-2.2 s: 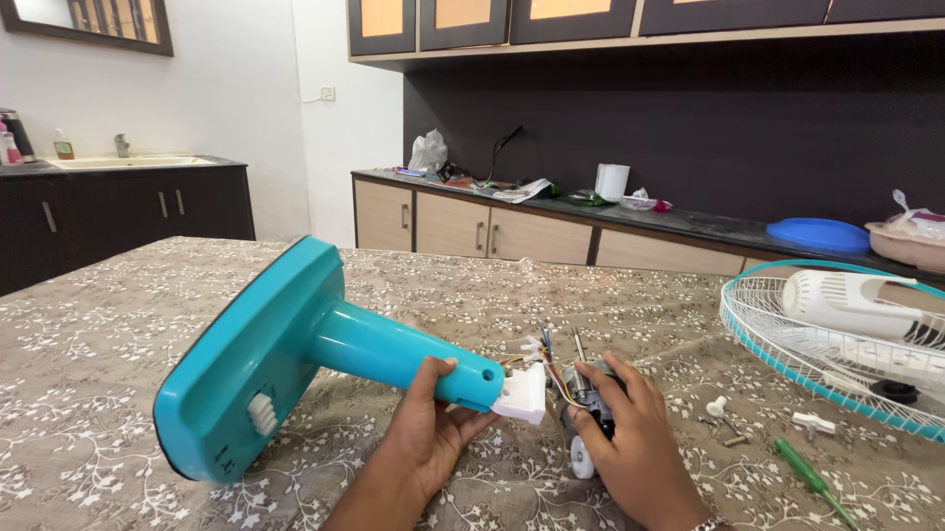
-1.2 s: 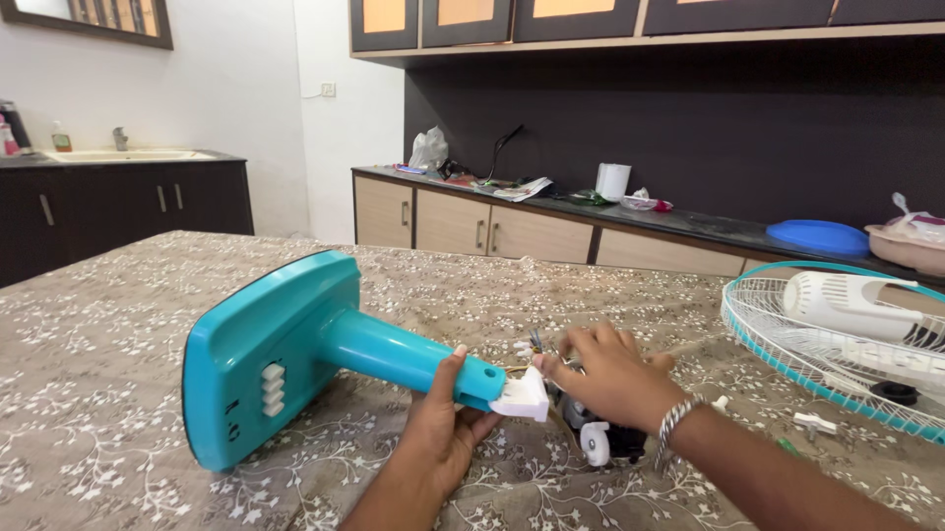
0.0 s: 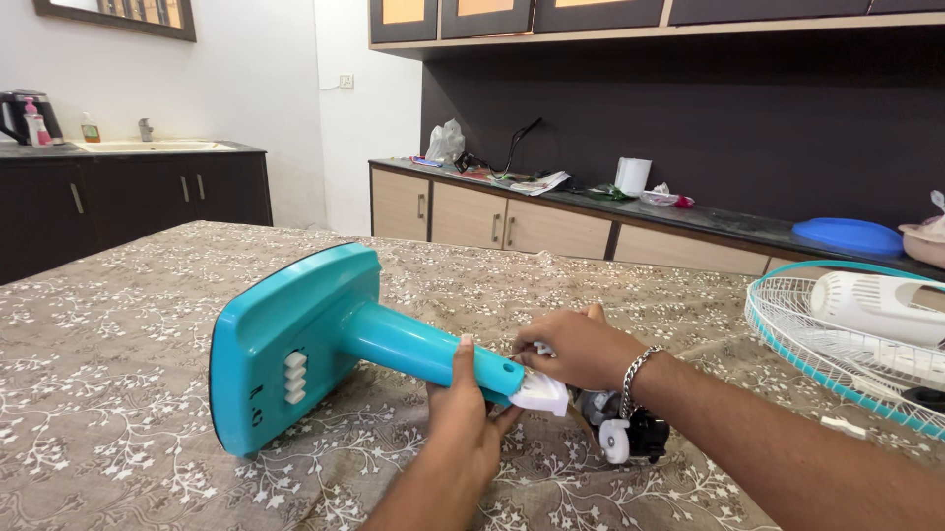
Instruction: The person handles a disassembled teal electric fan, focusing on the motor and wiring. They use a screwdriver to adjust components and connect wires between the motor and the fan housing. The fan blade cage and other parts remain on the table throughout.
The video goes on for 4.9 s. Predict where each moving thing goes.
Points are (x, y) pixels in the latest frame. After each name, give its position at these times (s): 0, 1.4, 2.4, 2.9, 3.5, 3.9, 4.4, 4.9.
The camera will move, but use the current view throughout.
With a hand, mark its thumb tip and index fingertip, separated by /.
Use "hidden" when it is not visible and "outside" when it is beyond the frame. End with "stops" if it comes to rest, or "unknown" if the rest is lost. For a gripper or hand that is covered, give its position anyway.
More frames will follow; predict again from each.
teal fan base with neck: (340, 336) (327, 331) (325, 318) (328, 317) (325, 319) (350, 372) (340, 362) (331, 359)
fan motor with wires and white bracket: (620, 419) (619, 407) (628, 400) (628, 397) (627, 403) stops
left hand: (462, 346)/(454, 352) (483, 342)/(501, 355) (493, 323)/(518, 337) (534, 351)/(523, 348) (542, 375)/(538, 363) (539, 377)/(539, 369) (541, 382)/(540, 363) (537, 387)/(541, 361)
right hand: (526, 365)/(522, 361) (614, 315)/(607, 341) (636, 300)/(625, 329) (631, 305)/(623, 333) (619, 323)/(609, 339) (609, 332)/(616, 328) (598, 346)/(608, 336) (622, 342)/(604, 348)

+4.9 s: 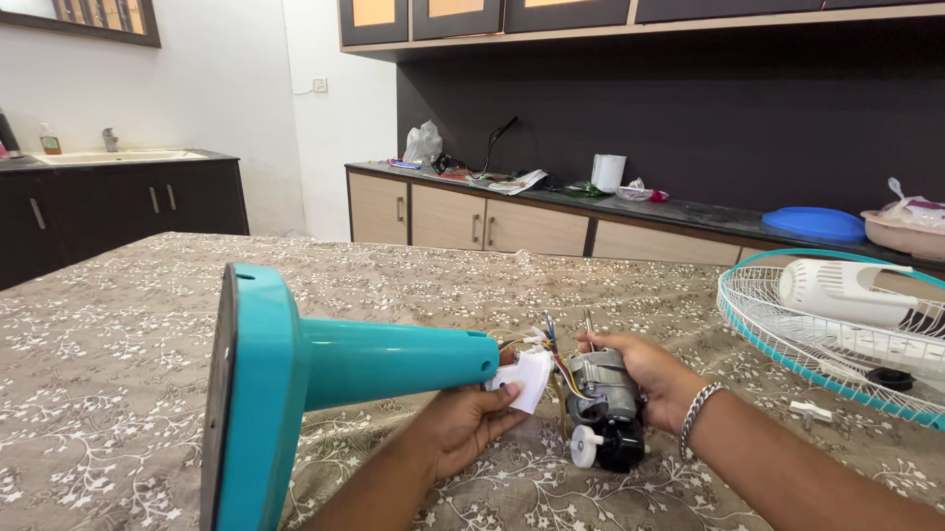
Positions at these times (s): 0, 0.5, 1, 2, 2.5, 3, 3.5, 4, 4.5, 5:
teal fan base with neck: (303, 372) (297, 377) (284, 361) (276, 337) (289, 334) (293, 323) (303, 310) (312, 330) (322, 324) (333, 320)
fan motor with wires and white bracket: (604, 404) (602, 404) (611, 398) (603, 388) (611, 399) (600, 423) (605, 414) (614, 417) (604, 414) (599, 427)
left hand: (514, 388)/(517, 362) (519, 370)/(520, 359) (471, 350)/(461, 345) (460, 320)/(447, 324) (436, 336)/(398, 345) (386, 319)/(420, 309) (433, 306)/(431, 315) (421, 321)/(410, 400) (426, 326)/(407, 382) (441, 329)/(429, 355)
right hand: (596, 338)/(579, 345) (601, 319)/(588, 333) (622, 310)/(608, 321) (613, 300)/(599, 313) (610, 304)/(594, 316) (581, 326)/(567, 341) (601, 325)/(589, 339) (589, 337)/(573, 347) (547, 345)/(569, 346) (508, 401)/(499, 341)

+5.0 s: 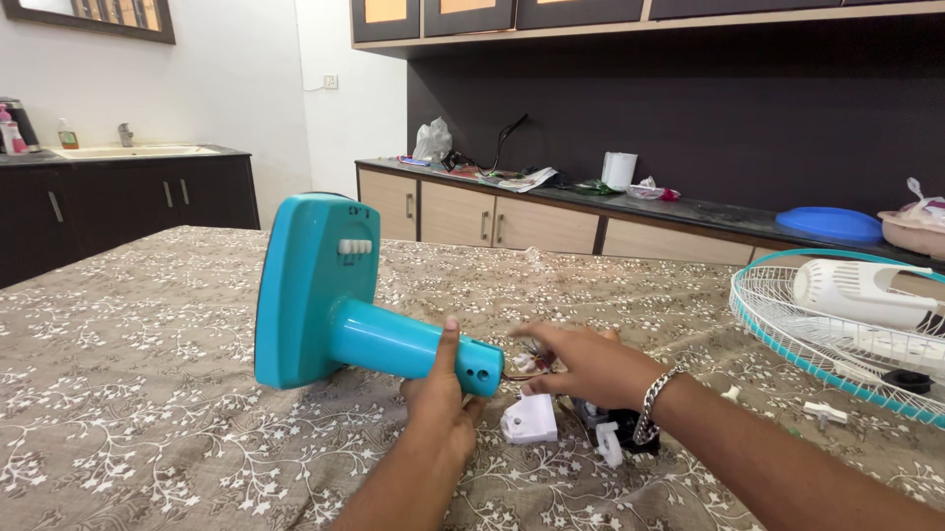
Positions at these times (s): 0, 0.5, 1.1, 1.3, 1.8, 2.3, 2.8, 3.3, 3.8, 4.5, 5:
teal fan base with neck: (344, 313) (334, 320) (334, 327) (334, 329) (327, 327) (344, 331) (358, 330) (361, 335) (350, 332) (359, 329) (374, 329)
fan motor with wires and white bracket: (617, 422) (617, 422) (617, 422) (617, 422) (617, 422) (617, 422) (617, 422) (617, 422) (630, 417) (649, 422) (650, 424)
left hand: (452, 323)/(439, 349) (462, 325)/(414, 349) (461, 346)/(421, 352) (460, 348)/(416, 350) (454, 345)/(423, 347) (473, 353)/(436, 357) (484, 359)/(451, 357) (484, 369)/(441, 366) (469, 372)/(451, 374) (486, 365)/(484, 368) (504, 369)/(499, 373)
right hand: (518, 395)/(510, 336) (524, 402)/(526, 374) (519, 378)/(512, 368) (517, 365)/(512, 363) (513, 392)/(509, 379) (532, 355)/(533, 361) (551, 377)/(535, 332) (552, 340)/(566, 318) (586, 369)/(589, 375) (620, 355)/(609, 364) (631, 356)/(617, 369)

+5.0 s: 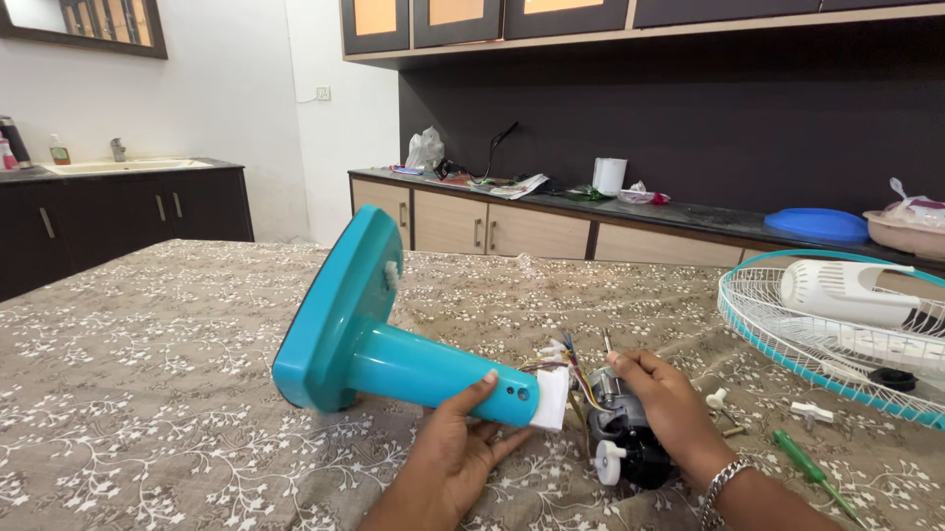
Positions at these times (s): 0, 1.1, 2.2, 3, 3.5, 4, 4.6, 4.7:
fan motor with wires and white bracket: (625, 428) (615, 422) (615, 422) (615, 421) (610, 408) (612, 406) (607, 392) (607, 392)
left hand: (492, 376)/(488, 380) (489, 378)/(493, 380) (489, 387)/(492, 386) (488, 384)/(495, 384) (491, 382)/(498, 376) (477, 369)/(482, 370) (474, 375)/(483, 372) (471, 378)/(481, 373)
right hand: (618, 360)/(605, 373) (628, 359)/(610, 368) (636, 360)/(610, 376) (636, 357)/(614, 371) (636, 343)/(612, 360) (636, 347)/(614, 360) (677, 357)/(710, 376) (716, 393)/(757, 391)

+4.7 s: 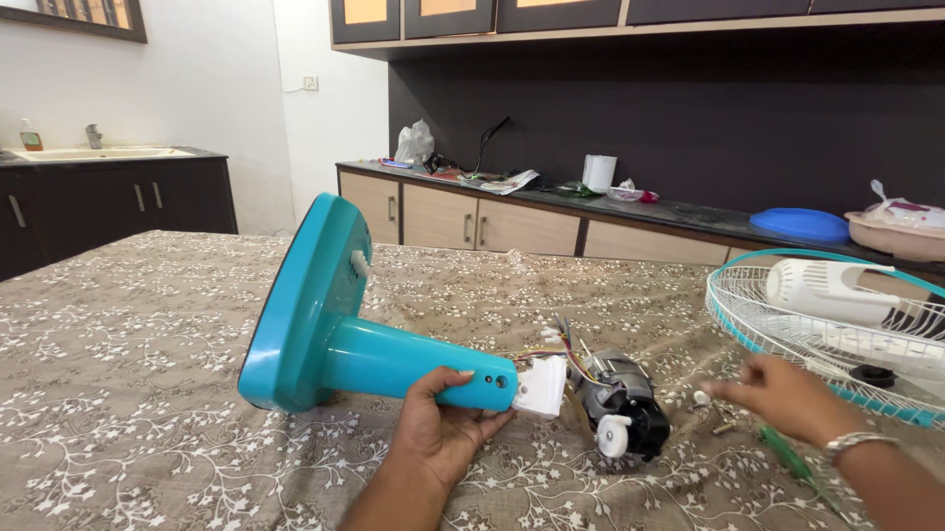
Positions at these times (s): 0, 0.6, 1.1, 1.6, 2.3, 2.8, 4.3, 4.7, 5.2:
green screwdriver: (796, 463) (765, 378) (559, 390) (542, 408) (536, 411) (534, 412) (812, 459) (769, 451) (769, 451)
right hand: (706, 391)/(745, 389) (759, 348)/(746, 374) (518, 361)/(521, 380) (506, 371)/(505, 394) (507, 370)/(497, 388) (513, 374)/(498, 383) (757, 420)/(785, 414) (809, 409)/(820, 400) (789, 409)/(806, 396)

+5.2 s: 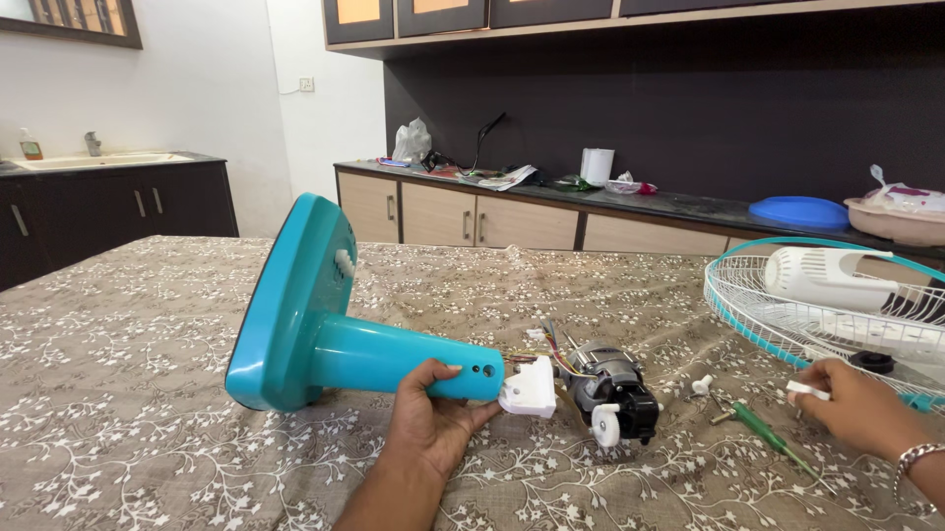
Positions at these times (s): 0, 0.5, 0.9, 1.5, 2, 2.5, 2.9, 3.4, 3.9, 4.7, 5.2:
white wing knob bolt: (808, 391) (579, 333) (471, 346) (461, 363) (456, 370) (458, 367) (461, 369) (457, 363) (455, 370) (460, 367) (475, 367)
right hand: (787, 395)/(804, 382) (577, 342)/(574, 331) (481, 352)/(479, 335) (472, 374)/(467, 344) (485, 400)/(513, 371) (481, 401)/(522, 381) (480, 414)/(510, 407) (478, 385)/(512, 380) (473, 390)/(463, 362) (473, 394)/(471, 341) (565, 367)/(594, 339)

